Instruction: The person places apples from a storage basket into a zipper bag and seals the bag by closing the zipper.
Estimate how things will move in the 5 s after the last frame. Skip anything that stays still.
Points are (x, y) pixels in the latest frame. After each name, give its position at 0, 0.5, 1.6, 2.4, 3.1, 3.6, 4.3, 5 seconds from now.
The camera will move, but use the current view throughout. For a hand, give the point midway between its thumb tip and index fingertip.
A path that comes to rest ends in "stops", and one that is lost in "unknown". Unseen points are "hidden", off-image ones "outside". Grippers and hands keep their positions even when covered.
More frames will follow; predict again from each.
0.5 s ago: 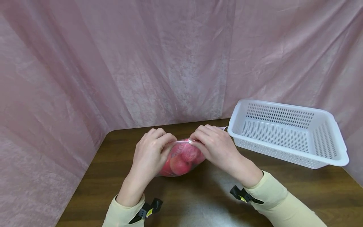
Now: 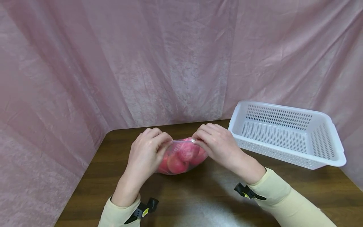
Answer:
left hand: (170, 143) (168, 143) (162, 139) (176, 145) (174, 146) (173, 147) stops
right hand: (192, 141) (194, 140) (193, 140) (183, 145) (186, 145) (188, 146) (194, 146) (197, 146)

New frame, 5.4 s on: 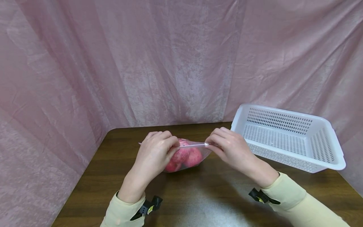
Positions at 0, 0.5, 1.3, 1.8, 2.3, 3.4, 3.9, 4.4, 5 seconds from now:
clear zipper bag of red apples: (184, 156) (185, 156) (184, 157) (181, 157) (178, 163) (178, 169) (179, 166) (178, 158) (177, 150)
left hand: (175, 148) (175, 148) (173, 153) (173, 166) (178, 184) (181, 176) (180, 172) (179, 163) (176, 154)
right hand: (204, 145) (206, 146) (209, 150) (210, 162) (211, 179) (189, 176) (188, 175) (185, 166) (182, 157)

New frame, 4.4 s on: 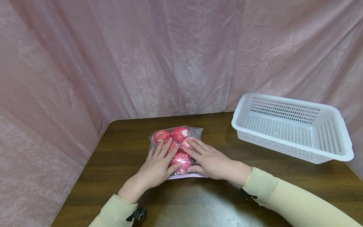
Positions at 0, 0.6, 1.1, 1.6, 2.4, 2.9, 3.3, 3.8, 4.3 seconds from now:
clear zipper bag of red apples: (178, 150) (176, 142) (174, 140) (172, 139) (166, 138) (163, 138) (158, 138) (153, 136) (146, 136)
left hand: (178, 156) (175, 147) (175, 144) (181, 138) unknown
right hand: (184, 158) (181, 149) (181, 147) (189, 157) unknown

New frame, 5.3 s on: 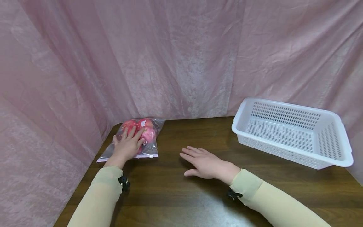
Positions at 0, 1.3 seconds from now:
right hand: (181, 163) (196, 158)

